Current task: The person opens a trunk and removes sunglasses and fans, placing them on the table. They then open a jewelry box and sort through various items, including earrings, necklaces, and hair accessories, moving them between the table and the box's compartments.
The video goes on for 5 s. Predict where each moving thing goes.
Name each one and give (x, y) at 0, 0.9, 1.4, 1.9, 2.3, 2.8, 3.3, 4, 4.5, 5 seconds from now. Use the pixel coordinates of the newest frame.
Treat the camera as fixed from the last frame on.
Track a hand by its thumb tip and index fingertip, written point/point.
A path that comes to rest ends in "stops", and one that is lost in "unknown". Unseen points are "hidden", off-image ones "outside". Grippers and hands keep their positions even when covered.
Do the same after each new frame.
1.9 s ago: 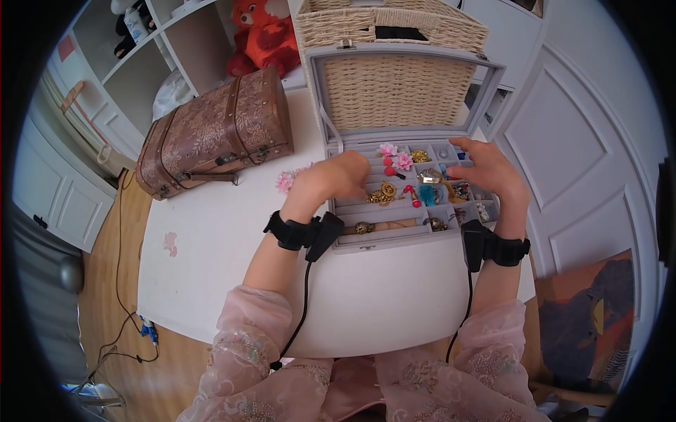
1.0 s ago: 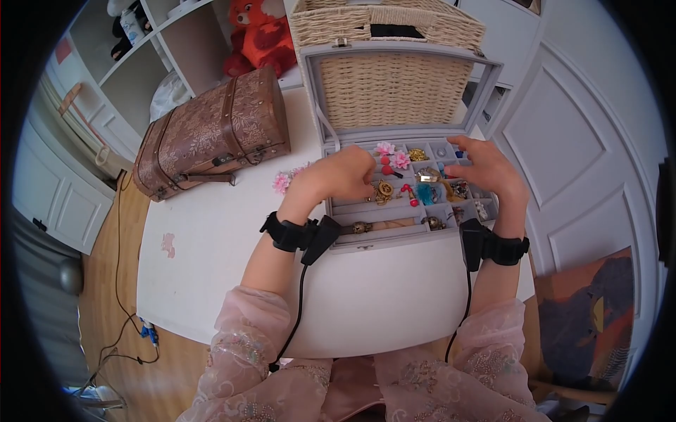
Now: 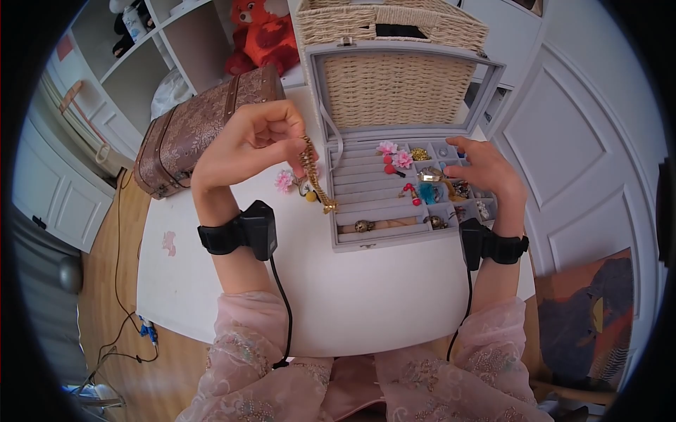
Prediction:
short gold chain with ring ends: (315, 177) (297, 196) (305, 195) (303, 200) stops
bronze and pearl earring: (363, 226) (363, 226) (363, 226) (359, 228) (357, 229) (345, 224) (315, 195) (308, 187) stops
left hand: (302, 145)/(294, 144) (290, 165)/(288, 161) (306, 185)/(298, 180) (370, 231)/(368, 216) (366, 232)/(365, 219) (363, 224)/(361, 213) (322, 190)/(322, 179) (306, 181)/(306, 175) (308, 176)/(309, 171) (321, 176)/(316, 169)
right hand: (449, 172)/(454, 142) (447, 173)/(451, 142) (447, 172)/(451, 143) (447, 172)/(452, 142) (449, 172)/(453, 141) (447, 172)/(450, 140) (446, 172)/(449, 142) (446, 172)/(451, 141) (436, 178)/(439, 154) (416, 192)/(420, 183)

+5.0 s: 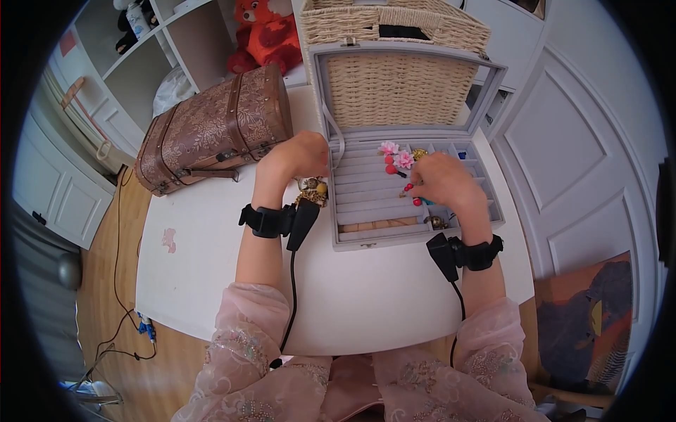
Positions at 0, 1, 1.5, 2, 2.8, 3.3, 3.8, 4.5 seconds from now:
bronze and pearl earring: (311, 185) (317, 201) (317, 201) (317, 201) hidden hidden hidden hidden
red cherry dangle earring: (410, 192) (378, 183) (372, 176) (340, 184) (315, 197) stops
left hand: (322, 175)/(317, 168) (374, 188)/(371, 174) (365, 183)/(369, 175) (336, 176)/(340, 174) (304, 187)/(308, 188) (307, 191)/(306, 186) (301, 188)/(303, 182) (332, 177)/(327, 171)
right hand: (417, 192)/(421, 183) (385, 189)/(391, 181) (383, 185)/(390, 178) (425, 184)/(431, 169) (427, 183)/(432, 165) (413, 188)/(411, 169) (406, 176)/(407, 174) (410, 175)/(411, 175)

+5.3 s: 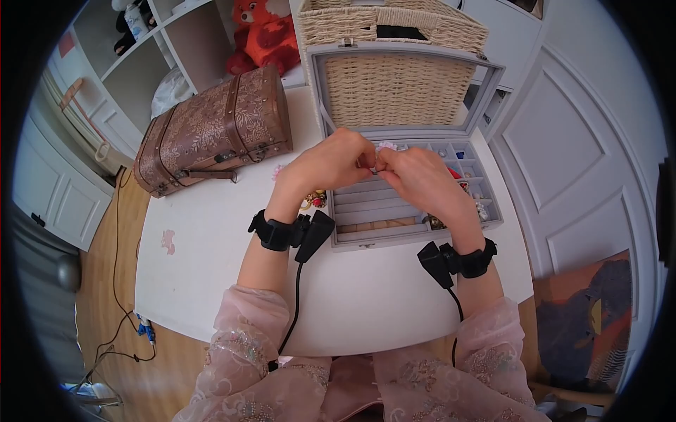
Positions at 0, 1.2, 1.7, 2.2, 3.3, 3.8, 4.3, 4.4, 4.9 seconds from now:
red pompom earring: (369, 167) (298, 183) stops
pink flower hair clip: hidden (392, 154) (348, 160) (310, 170) (316, 189) stops
left hand: (364, 172)/(368, 163) (329, 174)/(325, 164) (340, 158)/(342, 151) (300, 161)/(303, 156) (305, 178)/(304, 168) (313, 168)/(311, 165) (316, 169)/(312, 166) (316, 170)/(311, 166) (325, 172)/(323, 165)
right hand: (386, 172)/(387, 167) (397, 180)/(392, 157) (366, 196)/(355, 167) (392, 188)/(389, 157) (391, 190)/(385, 160) (386, 184)/(388, 155) stops

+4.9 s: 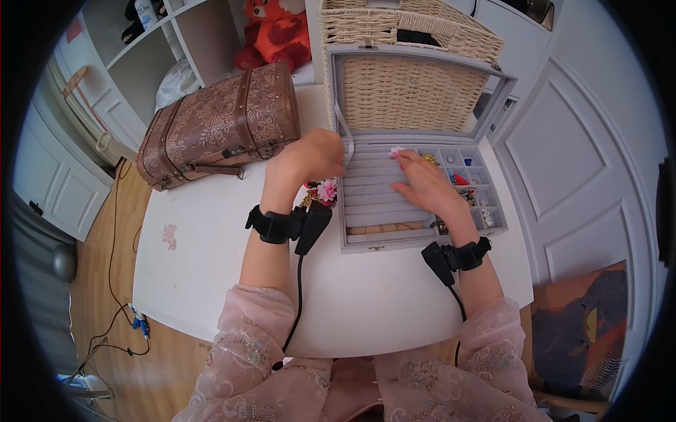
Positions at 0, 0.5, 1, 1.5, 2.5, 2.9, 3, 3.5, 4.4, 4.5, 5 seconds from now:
red pompom earring: hidden hidden hidden hidden (386, 175) (391, 174) (388, 176) (365, 205) (324, 256) stops
pink flower hair clip: (396, 152) (398, 160) (400, 164) (388, 179) (330, 178) (324, 173) (321, 191) (324, 218) stops
left hand: (338, 174)/(335, 166) (340, 175)/(336, 166) (340, 175)/(336, 165) (358, 181)/(358, 161) (326, 176)/(323, 169) (316, 188)/(315, 184) (314, 198)/(312, 197) (327, 210)/(324, 215) (320, 202)/(321, 208) stops
right hand: (397, 186)/(401, 159) (402, 180)/(403, 171) (410, 173)/(403, 154) (398, 179)/(401, 171) (380, 184)/(383, 180) (383, 182)/(386, 179) (380, 184)/(384, 181) (334, 224)/(336, 220) (411, 159)/(412, 153) (425, 160)/(427, 154) (424, 159)/(428, 155)

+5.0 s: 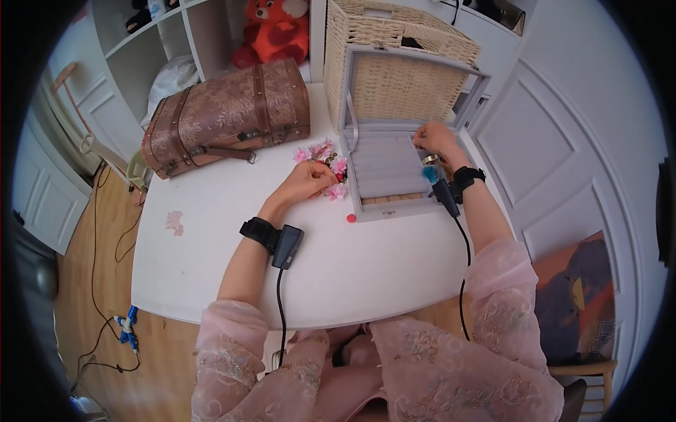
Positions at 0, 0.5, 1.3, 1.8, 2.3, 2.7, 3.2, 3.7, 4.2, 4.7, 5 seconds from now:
long gold chain necklace: (418, 142) (422, 139) (383, 93) (343, 128) (328, 175) (326, 204) stops
metal wristwatch: (430, 159) (430, 159) (430, 159) (430, 159) (430, 159) (430, 159) (430, 158) (415, 140) (340, 194) (325, 228) (325, 227)
right hand: (416, 144)/(419, 141) (427, 126)/(427, 129) (428, 21)/(415, 23) (358, 61)/(348, 68) (335, 111)/(331, 118) (334, 185)/(338, 184) (440, 160)/(438, 153) (426, 142)/(432, 138) (354, 198)/(359, 189) (344, 227)/(343, 219) (396, 177)/(392, 171)

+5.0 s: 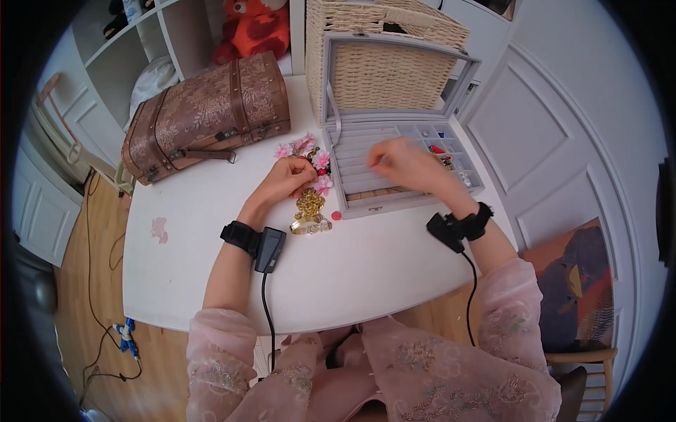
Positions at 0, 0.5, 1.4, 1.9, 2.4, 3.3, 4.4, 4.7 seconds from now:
teal pompom earrings: (415, 162) (412, 159) (333, 226) (338, 222) stops
yellow tassel earrings: (445, 161) (445, 161) (445, 161) (439, 158) (419, 161) (350, 252) (344, 253) (344, 253)
bronze dangle ornament: (426, 188) (426, 188) (426, 188) (426, 188) (426, 188) (426, 188) (421, 177) (374, 223)
right hand: (381, 170)/(376, 164) (422, 158)/(424, 152) (349, 224)/(347, 216) (446, 163)/(447, 157) (436, 133)/(436, 139) (351, 239)/(354, 234) (430, 182)/(428, 174) (384, 227)/(379, 213)

